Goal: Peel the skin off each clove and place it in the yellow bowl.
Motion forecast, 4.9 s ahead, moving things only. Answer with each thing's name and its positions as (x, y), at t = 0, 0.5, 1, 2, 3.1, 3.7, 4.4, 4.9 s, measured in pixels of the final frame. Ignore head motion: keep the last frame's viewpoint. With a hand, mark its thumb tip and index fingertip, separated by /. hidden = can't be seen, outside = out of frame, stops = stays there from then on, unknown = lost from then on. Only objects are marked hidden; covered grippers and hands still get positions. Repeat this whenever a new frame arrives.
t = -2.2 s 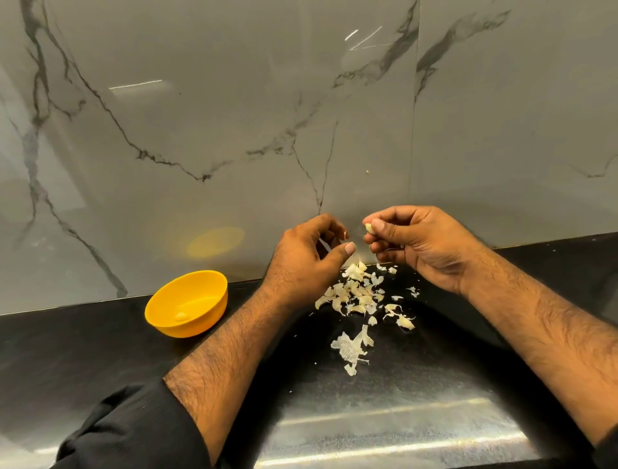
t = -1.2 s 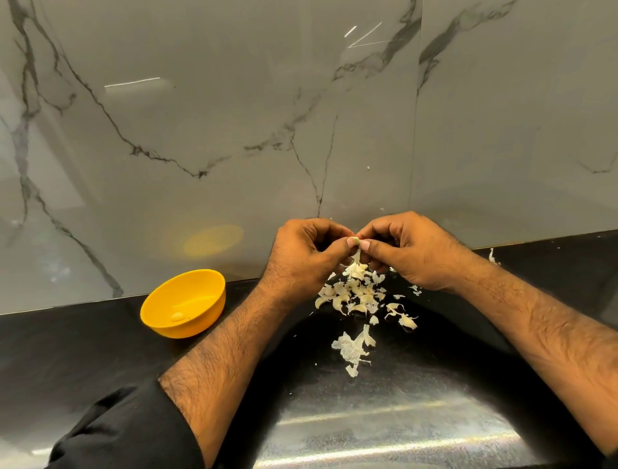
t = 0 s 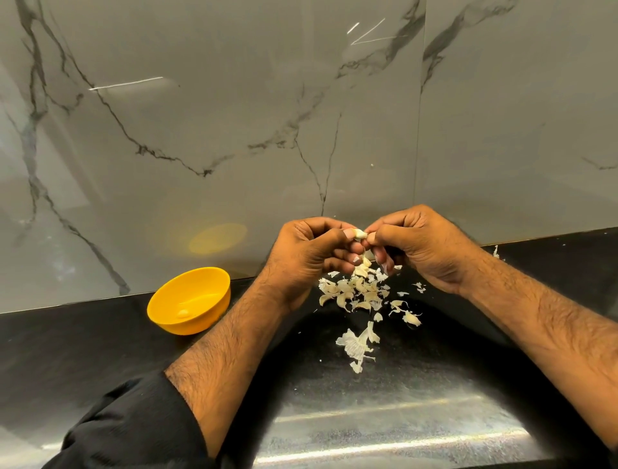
left hand: (349, 236)/(355, 239) (349, 235)/(355, 235) (348, 234)/(353, 234) (349, 239)/(354, 244) (357, 237)/(352, 246) (344, 246)/(336, 256) (355, 240)/(353, 238) (354, 241)/(353, 238)
right hand: (372, 237)/(364, 249) (374, 228)/(366, 241) (369, 239)/(367, 238) (366, 244)/(364, 233) (367, 246)/(362, 237) (378, 231)/(371, 226) (373, 239)/(372, 215) (375, 240)/(390, 208)

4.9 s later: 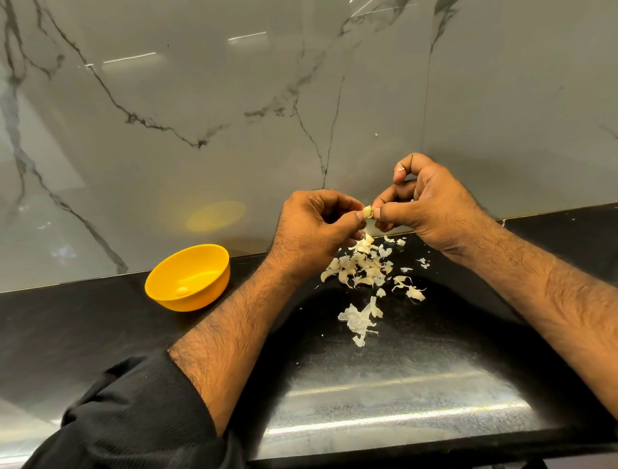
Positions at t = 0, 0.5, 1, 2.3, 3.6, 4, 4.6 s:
garlic clove: (367, 212) (364, 211) (356, 198) (364, 209) (364, 211) (367, 208) (362, 214)
left hand: (356, 216)/(356, 212) (359, 225)/(357, 212) (348, 207)/(352, 203) (352, 210)/(357, 219) (351, 215)/(355, 222) (351, 211)/(356, 214) (349, 216)/(352, 222)
right hand: (379, 214)/(395, 180) (374, 215)/(393, 179) (377, 223)/(373, 214) (367, 211)/(368, 205) (373, 213)/(375, 207) (377, 211)/(375, 203) (368, 215)/(371, 210)

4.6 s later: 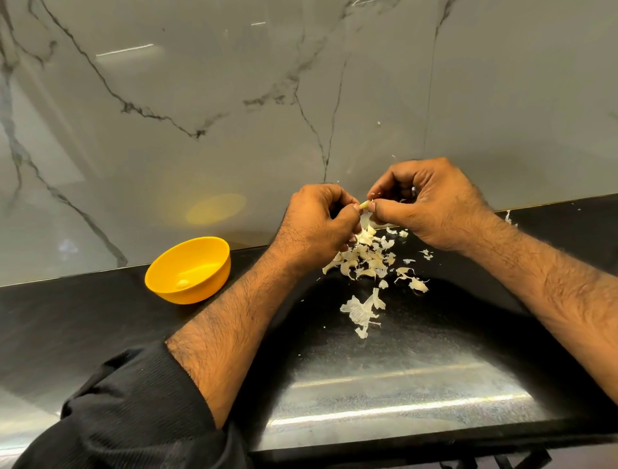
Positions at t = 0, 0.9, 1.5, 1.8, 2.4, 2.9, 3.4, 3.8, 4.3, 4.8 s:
garlic clove: (364, 205) (370, 194) (366, 199) (366, 199) (364, 203) stops
right hand: (371, 205)/(374, 201) (384, 197)/(377, 188) (380, 201)/(375, 192) (372, 206)/(369, 199) (370, 208)/(367, 208) (372, 212)/(364, 216) (375, 213)/(367, 203) (374, 206)/(369, 200) (368, 203)/(365, 210) (374, 202)/(370, 215)

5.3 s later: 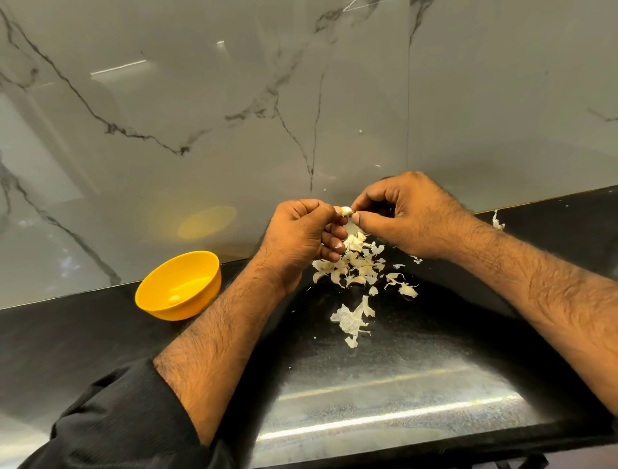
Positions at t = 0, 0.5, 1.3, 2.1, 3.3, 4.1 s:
left hand: (332, 213)/(342, 227) (344, 216)/(345, 209) (341, 213)/(346, 205) (339, 212)/(339, 208) (352, 213)/(349, 218) (345, 214)/(345, 214)
right hand: (355, 213)/(352, 218) (358, 209)/(353, 214) (362, 205)/(358, 210) (362, 207)/(358, 204) (355, 206)/(354, 216) (360, 199)/(356, 201)

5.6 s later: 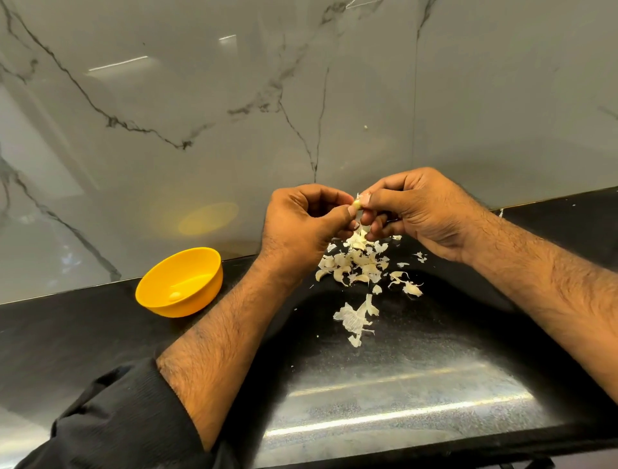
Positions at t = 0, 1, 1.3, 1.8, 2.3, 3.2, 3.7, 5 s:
garlic clove: (357, 204) (352, 214) (353, 219) (353, 208) (356, 204) (348, 197) (346, 204) (354, 212)
left hand: (350, 212)/(347, 207) (342, 215)/(341, 217) (342, 220)/(341, 222) (337, 213)/(343, 208) (346, 212)/(344, 203) (340, 211)/(339, 195) (340, 213)/(335, 196) (348, 224)/(336, 196)
right hand: (364, 204)/(359, 209) (356, 208)/(358, 217) (358, 215)/(358, 221) (363, 198)/(364, 211) (364, 193)/(364, 209) (377, 226)/(385, 222) (376, 213)/(373, 202) (387, 194)/(378, 212)

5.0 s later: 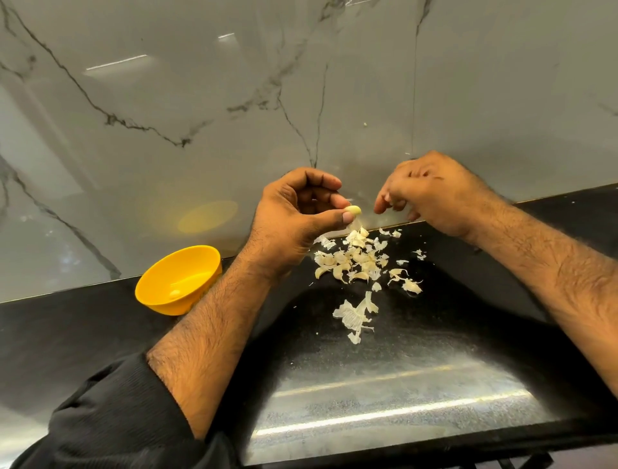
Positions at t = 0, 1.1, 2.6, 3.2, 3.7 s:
garlic clove: (353, 210) hidden hidden (281, 277) (281, 277)
left hand: (348, 221)/(335, 193) (335, 202)/(327, 194) (347, 215)/(339, 195) (175, 191)/(169, 207) (145, 209)/(137, 224)
right hand: (386, 192)/(377, 209) (359, 185)/(374, 212) (425, 254)/(419, 240) (263, 217)/(259, 214) (257, 233)/(235, 231)

